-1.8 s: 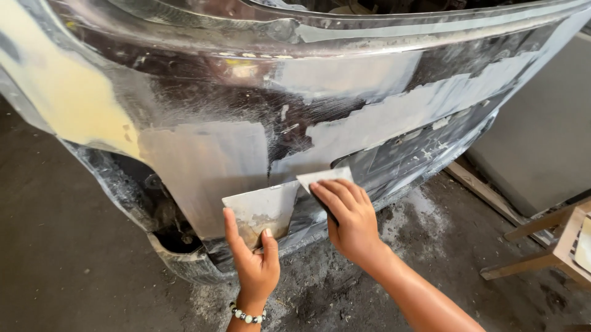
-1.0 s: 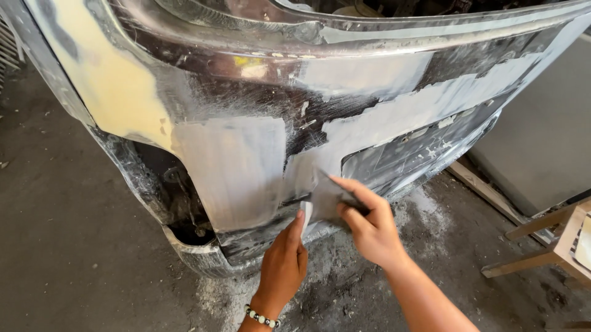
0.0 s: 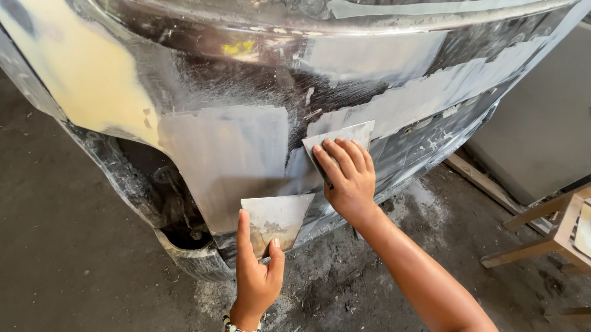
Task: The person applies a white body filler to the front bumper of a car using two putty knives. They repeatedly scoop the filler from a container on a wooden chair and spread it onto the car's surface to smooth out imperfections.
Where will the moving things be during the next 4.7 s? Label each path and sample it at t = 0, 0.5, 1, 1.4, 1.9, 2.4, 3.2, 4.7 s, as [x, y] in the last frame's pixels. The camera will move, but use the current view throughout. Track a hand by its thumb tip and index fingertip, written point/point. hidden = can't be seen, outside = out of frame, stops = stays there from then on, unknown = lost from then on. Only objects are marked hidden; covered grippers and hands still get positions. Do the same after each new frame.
stained metal putty knife: [275, 219] [274, 220] [270, 219] [268, 222] [266, 221] [282, 242] [304, 238] [279, 227]
dark gray metal putty knife: [338, 146] [339, 136] [331, 155] [348, 128] [327, 176] [336, 244] [337, 213] [324, 149]
left hand: [275, 243]/[242, 212] [275, 244]/[240, 215] [272, 242]/[239, 212] [270, 244]/[234, 215] [266, 244]/[229, 211] [270, 254]/[247, 209] [299, 267]/[287, 229] [277, 247]/[253, 214]
right hand: [329, 166]/[317, 145] [334, 156]/[322, 136] [326, 176]/[314, 156] [339, 145]/[327, 123] [339, 194]/[323, 171] [349, 255]/[330, 235] [349, 223]/[339, 197] [315, 170]/[304, 148]

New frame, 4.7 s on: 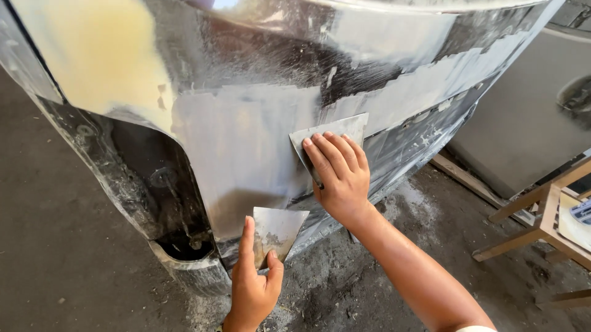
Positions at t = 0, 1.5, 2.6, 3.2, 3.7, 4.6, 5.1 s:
stained metal putty knife: [276, 231] [334, 208] [328, 202] [329, 182] [334, 187] [345, 190] [410, 215]
dark gray metal putty knife: [327, 141] [389, 234] [397, 80] [382, 103] [381, 108] [386, 151] [442, 234]
left hand: [274, 255]/[247, 218] [331, 227]/[298, 192] [326, 225]/[304, 192] [327, 203]/[305, 169] [329, 208]/[309, 173] [337, 204]/[316, 170] [400, 214]/[387, 187]
right hand: [317, 165]/[307, 140] [400, 228]/[386, 212] [382, 109]/[379, 71] [376, 125]/[371, 91] [376, 129]/[370, 99] [394, 170]/[384, 148] [453, 240]/[441, 223]

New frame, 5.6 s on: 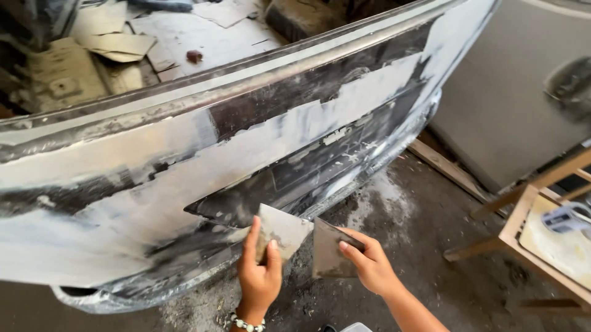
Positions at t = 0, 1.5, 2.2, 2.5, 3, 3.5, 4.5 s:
stained metal putty knife: [282, 232] [191, 238] [196, 215] [189, 212] [193, 211] [188, 210] [188, 210]
dark gray metal putty knife: [333, 251] [222, 106] [226, 135] [221, 139] [210, 118] [225, 150] [230, 117]
left hand: [274, 245]/[256, 219] [187, 252]/[163, 229] [191, 228]/[169, 202] [184, 225]/[160, 199] [187, 222]/[163, 195] [181, 221]/[159, 195] [180, 221]/[156, 195]
right hand: [342, 245]/[332, 234] [223, 129]/[197, 105] [230, 164]/[201, 133] [227, 165]/[199, 138] [212, 141]/[182, 114] [227, 180]/[200, 149] [231, 143]/[203, 115]

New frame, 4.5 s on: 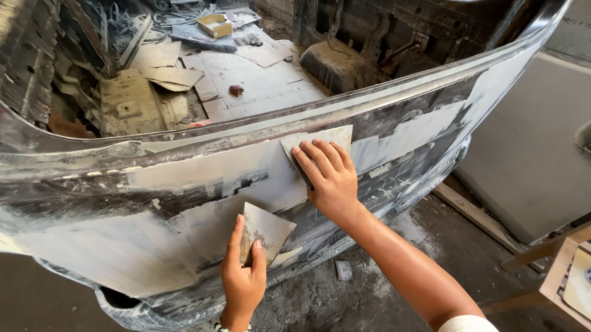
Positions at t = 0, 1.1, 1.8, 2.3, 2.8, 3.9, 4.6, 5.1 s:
stained metal putty knife: [266, 233] [272, 246] [266, 256] [297, 305] outside outside outside outside
dark gray metal putty knife: [316, 149] [314, 236] [315, 283] [358, 308] outside outside outside outside
left hand: [258, 243]/[240, 217] [256, 248]/[242, 222] [248, 256]/[231, 231] [277, 302]/[268, 280] [402, 329]/[399, 306] outside/[587, 318] outside outside
right hand: [312, 172]/[295, 147] [324, 241]/[311, 225] [319, 281]/[306, 269] [371, 292]/[364, 282] outside outside outside outside

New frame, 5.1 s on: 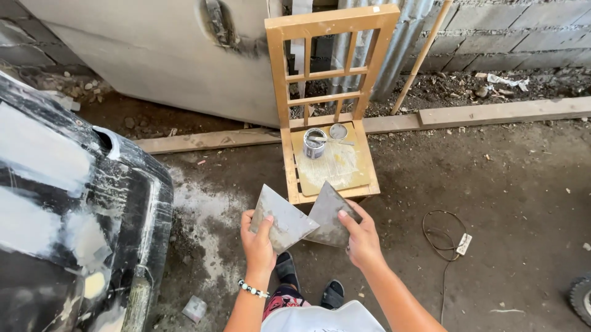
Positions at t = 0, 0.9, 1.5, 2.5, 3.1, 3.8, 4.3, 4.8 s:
stained metal putty knife: [282, 221] [263, 179] [282, 137] [310, 146] [314, 144] [315, 151] [314, 157] [311, 162]
dark gray metal putty knife: [331, 218] [289, 202] [308, 158] [316, 142] [313, 142] [311, 149] [311, 153] [310, 157]
left hand: [269, 217]/[262, 216] [252, 175]/[247, 174] [274, 134]/[269, 134] [309, 153]/[312, 148] [308, 142]/[320, 145] [310, 145]/[325, 151] [309, 154]/[320, 161] [307, 158]/[313, 164]
right hand: [342, 212]/[339, 201] [298, 195]/[296, 187] [315, 146]/[312, 144] [318, 148]/[316, 137] [319, 149]/[318, 141] [315, 158]/[314, 145] [314, 161]/[315, 150] [313, 162]/[315, 154]

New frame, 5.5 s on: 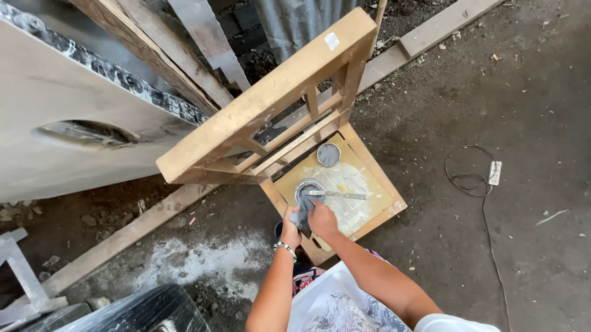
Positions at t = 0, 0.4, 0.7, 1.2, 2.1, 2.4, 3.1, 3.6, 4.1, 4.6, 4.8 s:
stained metal putty knife: [298, 217] [294, 213] [296, 222] [291, 234] [279, 235] [282, 234] [290, 266] [307, 260] [296, 249] [289, 209] [291, 213]
dark gray metal putty knife: [307, 210] [318, 207] [315, 201] [316, 210] [323, 213] [319, 213] [323, 194] [325, 203] [320, 214] [296, 232] [301, 229]
left hand: [294, 206]/[303, 206] [282, 211]/[295, 209] [283, 223]/[290, 214] [283, 241]/[286, 229] [265, 229]/[290, 226] [273, 226]/[291, 225] [279, 269]/[297, 253] [288, 254]/[310, 247] [277, 246]/[297, 234] [278, 216]/[297, 204] [281, 217]/[300, 204]
right hand: [311, 208]/[312, 198] [318, 199]/[321, 197] [315, 197]/[322, 194] [315, 203]/[331, 202] [324, 204]/[326, 198] [320, 206]/[321, 206] [323, 191]/[329, 190] [319, 191]/[324, 185] [323, 215]/[324, 205] [313, 252]/[298, 238] [313, 239]/[300, 219]

